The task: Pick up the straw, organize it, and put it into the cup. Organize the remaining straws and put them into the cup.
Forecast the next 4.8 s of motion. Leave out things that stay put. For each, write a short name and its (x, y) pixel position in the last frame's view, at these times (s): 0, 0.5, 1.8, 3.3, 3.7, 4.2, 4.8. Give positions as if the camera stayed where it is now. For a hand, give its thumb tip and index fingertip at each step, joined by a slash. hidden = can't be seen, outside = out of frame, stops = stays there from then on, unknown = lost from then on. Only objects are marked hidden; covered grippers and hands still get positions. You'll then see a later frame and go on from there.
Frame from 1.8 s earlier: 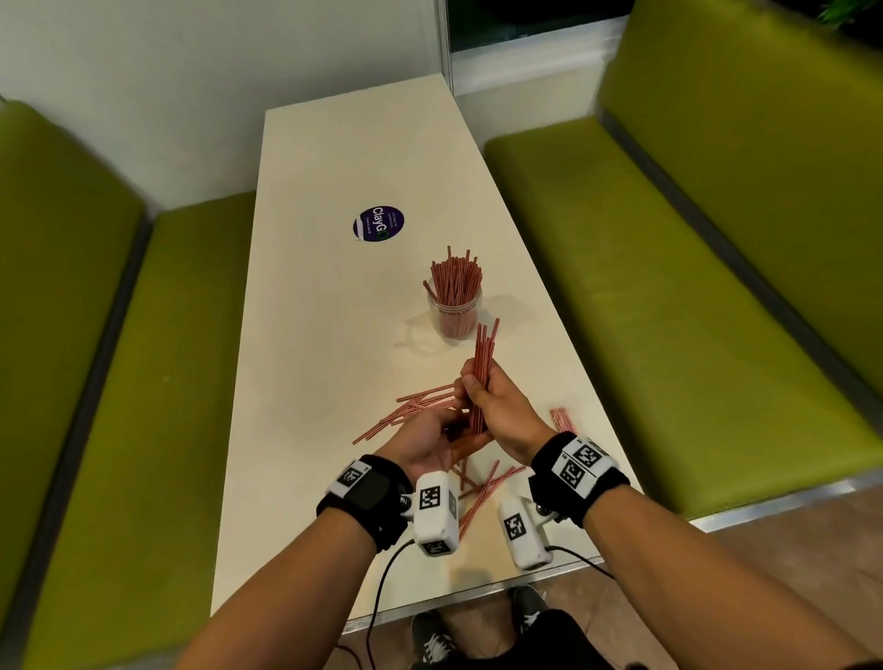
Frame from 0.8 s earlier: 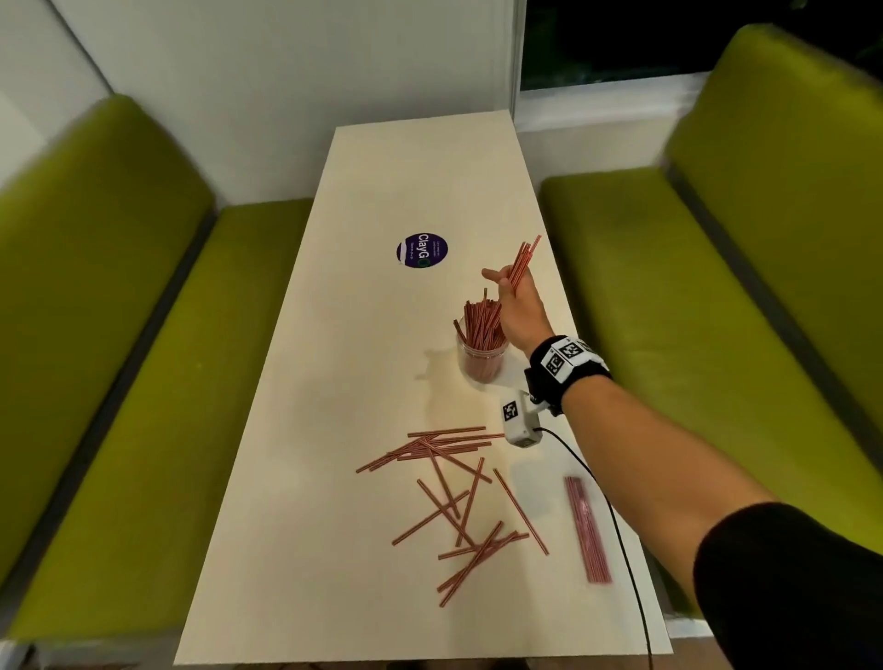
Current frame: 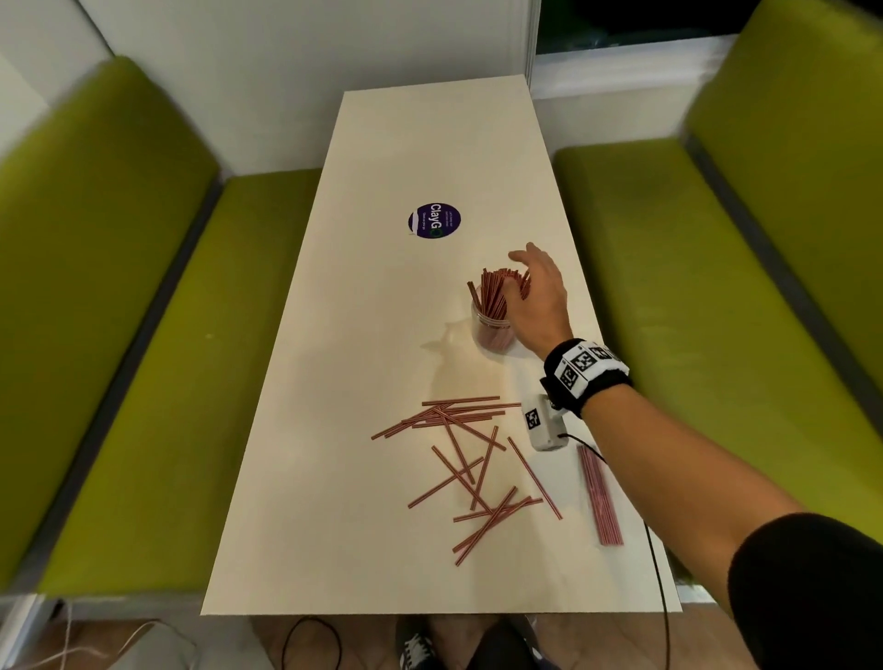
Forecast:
bunch of loose red straws: (464, 450) (464, 450) (443, 484) (433, 487) (452, 486) (444, 490) (442, 490)

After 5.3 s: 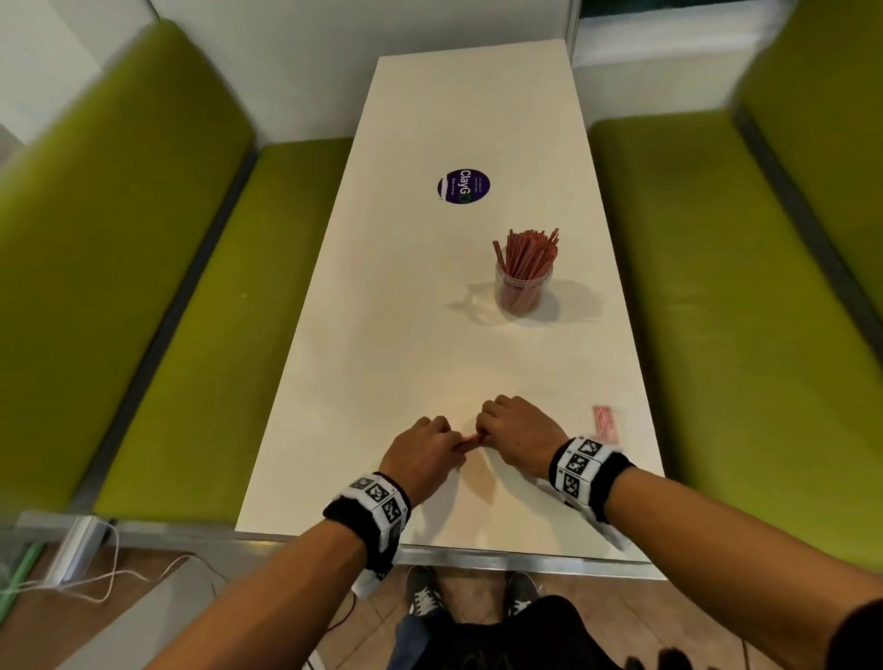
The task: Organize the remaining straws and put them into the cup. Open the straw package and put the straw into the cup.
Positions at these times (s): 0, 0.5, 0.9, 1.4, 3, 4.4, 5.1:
bunch of loose red straws: (469, 442) (476, 457) (477, 454) (488, 412) hidden hidden hidden
left hand: (461, 453)/(456, 443) (463, 455)/(457, 458) (460, 469)/(461, 451) (472, 429)/(457, 432) unknown
right hand: (489, 440)/(490, 434) (486, 460)/(484, 441) (497, 453)/(491, 451) (492, 383)/(496, 404) unknown

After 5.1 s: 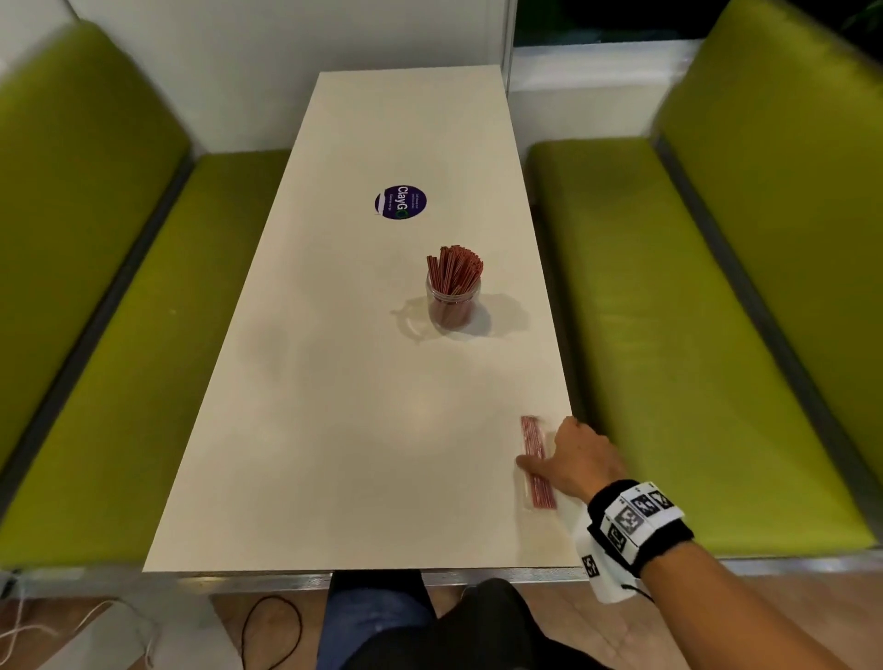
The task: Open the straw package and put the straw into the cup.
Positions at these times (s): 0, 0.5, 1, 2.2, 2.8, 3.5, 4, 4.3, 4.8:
pack of red straws: hidden hidden hidden (481, 382) (454, 357) (455, 340) (436, 321) (426, 230) (452, 266)
clear plastic straw wrapper: hidden hidden hidden (480, 386) (457, 348) (457, 363) (465, 356) (497, 355) (497, 362)

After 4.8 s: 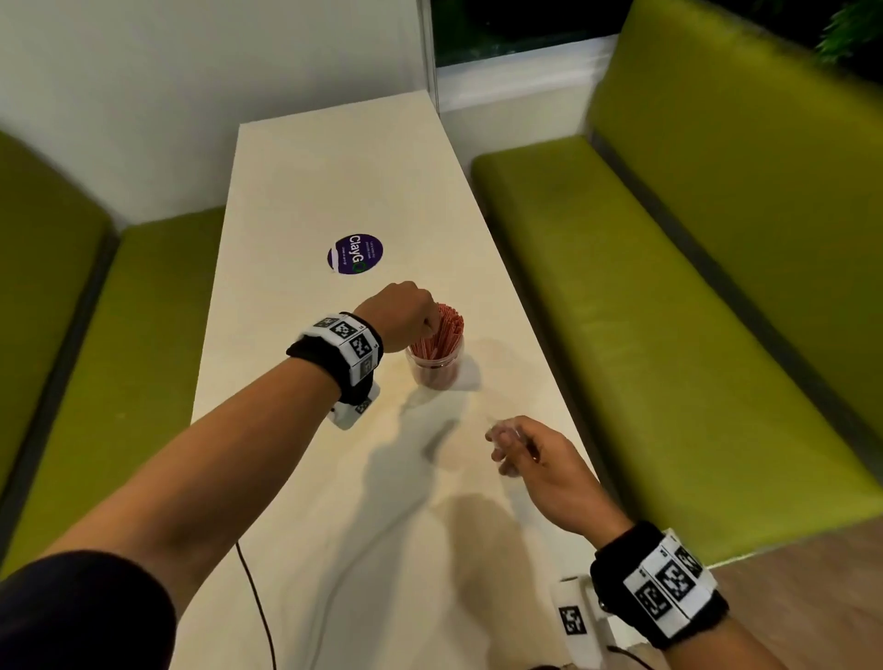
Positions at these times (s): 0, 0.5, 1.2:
clear plastic straw wrapper: (506, 437) (524, 445) (552, 496)
left hand: (409, 331)/(417, 342) (430, 323)/(442, 310) (539, 474)/(540, 462)
right hand: (500, 431)/(488, 443) (518, 438)/(506, 451) (553, 513)/(549, 478)

